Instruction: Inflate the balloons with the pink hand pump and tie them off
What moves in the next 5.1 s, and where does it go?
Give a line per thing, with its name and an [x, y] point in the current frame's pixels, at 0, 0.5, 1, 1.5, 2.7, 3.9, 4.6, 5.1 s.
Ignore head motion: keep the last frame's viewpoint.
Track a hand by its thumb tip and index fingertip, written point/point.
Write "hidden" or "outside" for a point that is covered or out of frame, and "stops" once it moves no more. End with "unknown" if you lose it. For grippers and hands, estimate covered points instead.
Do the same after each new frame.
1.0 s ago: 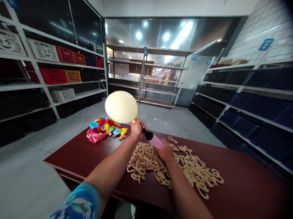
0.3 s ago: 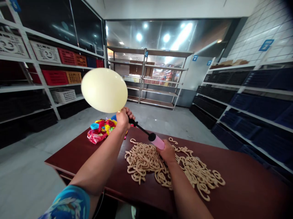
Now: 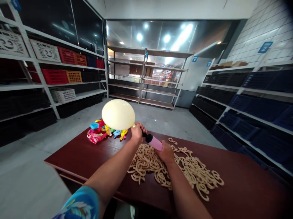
cream balloon: [119, 114] [89, 91] [120, 112] [93, 91] [117, 108] [112, 110] [119, 109] [82, 91]
left hand: [142, 125]/[140, 126] [129, 109]/[126, 110] [145, 125]/[143, 126] [131, 111]/[129, 112] [143, 123]/[141, 124] [139, 123]/[137, 124] [144, 125]/[142, 126] [129, 112]/[126, 113]

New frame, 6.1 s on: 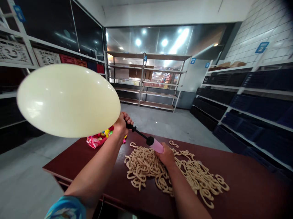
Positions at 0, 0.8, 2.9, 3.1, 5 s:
cream balloon: [69, 101] [83, 100] hidden [98, 111] [174, 145]
pink hand pump: [156, 145] [155, 145] [155, 146] [155, 147] [158, 209]
right hand: [156, 150]/[159, 145] [157, 150]/[160, 144] [157, 151]/[160, 145] [155, 152]/[158, 146] [137, 160]/[134, 157]

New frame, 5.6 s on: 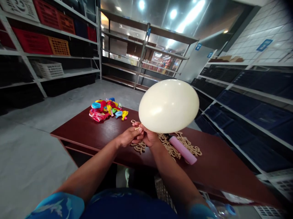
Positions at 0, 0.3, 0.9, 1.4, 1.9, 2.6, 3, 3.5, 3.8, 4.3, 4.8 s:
cream balloon: [169, 106] [157, 97] [116, 85] [138, 103] [128, 99] [135, 102] [145, 108] [141, 100] [140, 98] [145, 112] [139, 105]
beige S-shaped hook: hidden hidden hidden [144, 125] [142, 121] [141, 121] [116, 98] [146, 125] [144, 126] [139, 126] [140, 122]
left hand: [142, 128]/[141, 135] [136, 123]/[139, 130] [129, 116]/[128, 118] [128, 114]/[129, 117] [137, 117]/[139, 118] [139, 121]/[140, 126] [140, 121]/[140, 126] [141, 117]/[140, 120] [143, 119]/[141, 121] [135, 117]/[135, 123] [139, 122]/[141, 125]
right hand: [141, 125]/[138, 126] [136, 123]/[138, 128] [142, 125]/[142, 124] [146, 126]/[145, 126] [143, 121]/[143, 122] [145, 120]/[145, 120] [127, 105]/[124, 100] [151, 121]/[147, 125] unknown

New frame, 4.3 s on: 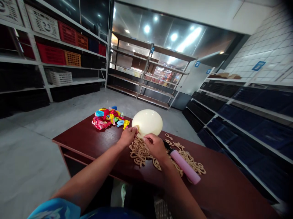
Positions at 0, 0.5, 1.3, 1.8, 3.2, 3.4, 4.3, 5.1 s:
cream balloon: [147, 123] [142, 116] [144, 114] [145, 118] [142, 126] [143, 117] [144, 113] hidden
bright yellow balloon: [126, 123] [126, 123] [126, 123] [126, 123] [126, 123] [126, 123] hidden [143, 133]
beige S-shaped hook: [141, 137] [142, 133] [144, 135] [143, 135] [156, 136] [156, 128] hidden hidden
left hand: [137, 127]/[137, 133] [141, 133]/[143, 137] [142, 134]/[144, 138] [142, 134]/[143, 139] [155, 146]/[151, 149] [150, 136]/[150, 141] unknown
right hand: [146, 138]/[144, 139] [142, 134]/[142, 133] [146, 136]/[144, 135] [146, 135]/[145, 136] [161, 131]/[160, 131] [161, 125]/[161, 126] [146, 124]/[146, 124] [143, 131]/[145, 125]

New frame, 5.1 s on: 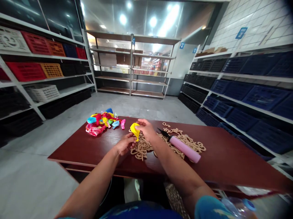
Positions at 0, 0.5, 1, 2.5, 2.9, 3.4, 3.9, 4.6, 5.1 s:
pink hand pump: [182, 147] [182, 147] [177, 143] [148, 141] [146, 134] [153, 127] [150, 129] [155, 128] [153, 129]
bright yellow balloon: [135, 130] [137, 129] [124, 126] [119, 130] [118, 126] [127, 118] [125, 121] [107, 102] [124, 110]
left hand: [136, 139]/[137, 136] [141, 134]/[142, 135] [126, 123]/[126, 121] [127, 124]/[127, 122] [126, 118]/[128, 118] [135, 109]/[137, 109] [131, 113]/[134, 117] [118, 99]/[122, 107] [137, 109]/[138, 117]
right hand: [135, 127]/[138, 121] [143, 127]/[145, 119] [176, 148]/[181, 144] [151, 148]/[152, 138] [148, 140]/[150, 130] [155, 131]/[157, 126] [155, 133]/[156, 130] [158, 133]/[160, 129] [154, 134]/[157, 131]

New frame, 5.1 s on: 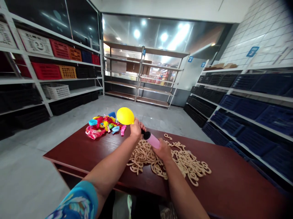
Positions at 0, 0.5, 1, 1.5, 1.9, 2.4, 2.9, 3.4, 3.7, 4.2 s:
bright yellow balloon: [125, 116] [112, 100] [123, 111] [115, 104] [119, 111] [114, 101] [110, 103] [118, 106] [120, 111] [106, 97]
left hand: [138, 117]/[139, 125] [128, 102]/[128, 111] [138, 114]/[137, 122] [134, 111]/[132, 117] [137, 115]/[136, 122] [134, 107]/[133, 115] [133, 108]/[132, 117] [137, 112]/[137, 120] [138, 116]/[139, 124] [131, 104]/[130, 114]

